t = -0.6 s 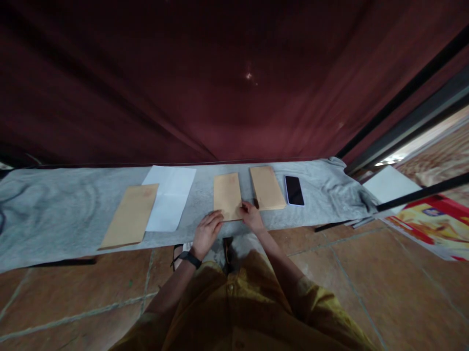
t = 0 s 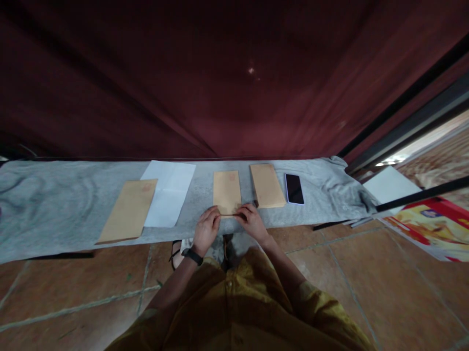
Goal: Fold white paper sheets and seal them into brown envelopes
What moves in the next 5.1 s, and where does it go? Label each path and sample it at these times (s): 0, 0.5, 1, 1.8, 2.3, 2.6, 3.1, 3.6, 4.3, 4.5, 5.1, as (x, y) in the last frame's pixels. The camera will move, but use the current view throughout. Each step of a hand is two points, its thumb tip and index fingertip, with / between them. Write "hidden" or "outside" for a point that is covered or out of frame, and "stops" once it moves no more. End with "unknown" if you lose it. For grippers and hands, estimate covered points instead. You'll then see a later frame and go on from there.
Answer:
left hand: (220, 217)/(222, 218) (219, 217)/(221, 217) (221, 218)/(224, 212) (224, 234)/(230, 220) (224, 233)/(225, 218) (224, 233)/(221, 217) (223, 232)/(221, 217) (228, 230)/(227, 215) (227, 232)/(224, 216) stops
right hand: (237, 216)/(235, 214) (239, 213)/(237, 214) (239, 213)/(237, 214) (226, 227)/(220, 216) (227, 231)/(225, 217) (233, 229)/(231, 216) (242, 226)/(239, 214) (232, 228)/(229, 216) (237, 227)/(235, 214) (242, 221)/(241, 210) (239, 210)/(240, 206)

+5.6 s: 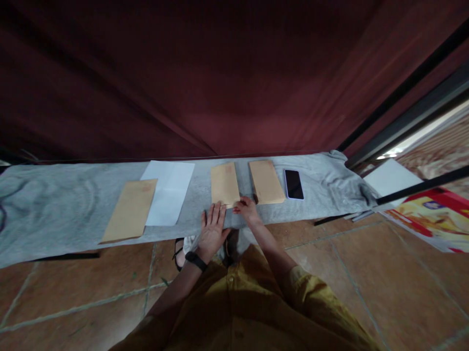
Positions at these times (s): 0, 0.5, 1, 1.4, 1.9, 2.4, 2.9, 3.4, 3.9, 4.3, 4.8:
left hand: (228, 226)/(225, 207) (234, 225)/(230, 208) (233, 226)/(229, 209) (229, 225)/(227, 209) (230, 226)/(222, 209) (225, 223)/(217, 208) (234, 221)/(236, 208) (225, 221)/(224, 209) stops
right hand: (235, 201)/(237, 200) (236, 205)/(235, 205) (237, 211)/(233, 205) (230, 220)/(227, 210) (232, 219)/(231, 208) (235, 219)/(235, 206) (237, 218)/(235, 207) (236, 219)/(235, 207) (230, 213)/(226, 205) (225, 206)/(223, 197) (236, 204)/(234, 195)

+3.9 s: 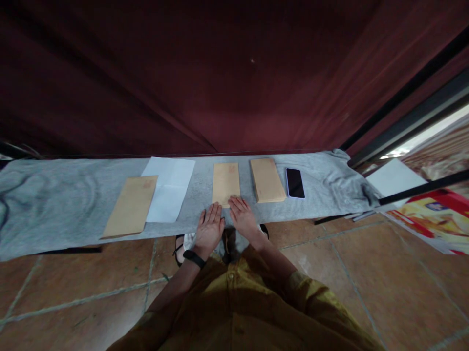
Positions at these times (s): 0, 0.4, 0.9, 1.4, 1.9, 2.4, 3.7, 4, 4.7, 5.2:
left hand: (223, 220)/(223, 206) (222, 221)/(222, 206) (223, 220)/(221, 207) (232, 199)/(228, 188) (224, 199)/(214, 188) (215, 203)/(207, 193) (220, 202)/(217, 204) (220, 203)/(212, 200) (216, 203)/(210, 200) (220, 204)/(219, 202)
right hand: (230, 211)/(226, 203) (225, 204)/(223, 195) (237, 202)/(234, 193) (236, 202)/(234, 193) (236, 202)/(235, 193) (237, 203)/(234, 192) (228, 217)/(223, 207) (228, 216)/(225, 206) (235, 216)/(234, 204) (239, 215)/(237, 204)

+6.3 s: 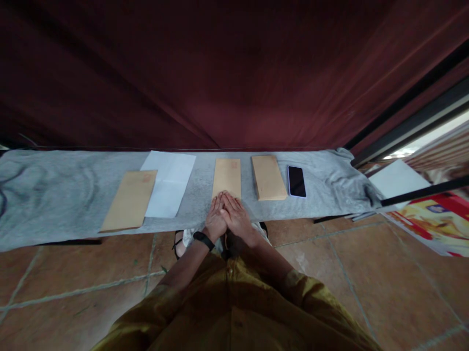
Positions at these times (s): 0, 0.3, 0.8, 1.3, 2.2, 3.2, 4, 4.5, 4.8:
left hand: (228, 213)/(229, 197) (224, 213)/(225, 197) (225, 213)/(223, 197) (224, 213)/(219, 197) (224, 213)/(219, 197) (224, 212)/(220, 197) (228, 199)/(224, 187) (220, 201)/(213, 190) (218, 202)/(210, 191)
right hand: (222, 211)/(222, 196) (220, 212)/(222, 198) (225, 215)/(228, 200) (232, 211)/(235, 196) (221, 188)/(227, 175) (232, 213)/(232, 200) (232, 214)/(232, 200) (233, 213)/(233, 199) (225, 217)/(223, 204)

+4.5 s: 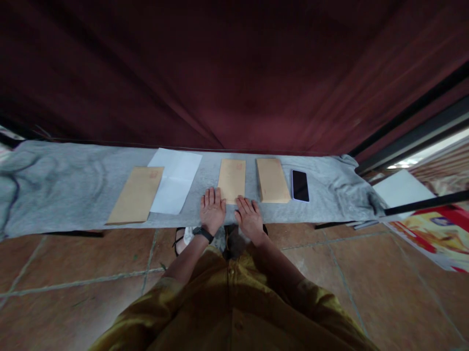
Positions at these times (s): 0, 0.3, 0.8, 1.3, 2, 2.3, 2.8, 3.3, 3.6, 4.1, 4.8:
left hand: (223, 201)/(218, 189) (221, 201)/(214, 191) (220, 201)/(216, 193) (220, 200)/(217, 194) (226, 199)/(221, 202) (235, 198)/(231, 200) (232, 203)/(230, 205) (224, 205)/(220, 204) (224, 206)/(219, 204) (222, 207)/(219, 202) (220, 205)/(217, 197)
right hand: (236, 213)/(236, 200) (228, 216)/(227, 204) (230, 214)/(230, 202) (232, 215)/(234, 201) (233, 210)/(237, 196) (239, 201)/(238, 193) (237, 201)/(230, 205) (236, 212)/(232, 213) (236, 214)/(231, 203) (230, 218)/(227, 206) (229, 213)/(227, 201)

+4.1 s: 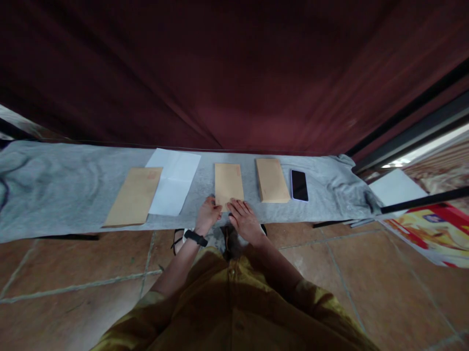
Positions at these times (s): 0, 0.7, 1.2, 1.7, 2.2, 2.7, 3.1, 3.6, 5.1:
left hand: (222, 208)/(220, 202) (221, 205)/(217, 198) (229, 210)/(230, 201) (235, 223)/(229, 204) (231, 223)/(223, 204) (228, 217)/(227, 201) (235, 212)/(236, 199) (233, 202)/(233, 189) (228, 221)/(228, 206)
right hand: (230, 218)/(227, 206) (230, 214)/(227, 202) (231, 219)/(227, 207) (234, 221)/(230, 207) (240, 219)/(238, 205) (238, 220)/(236, 206) (236, 221)/(233, 210) stops

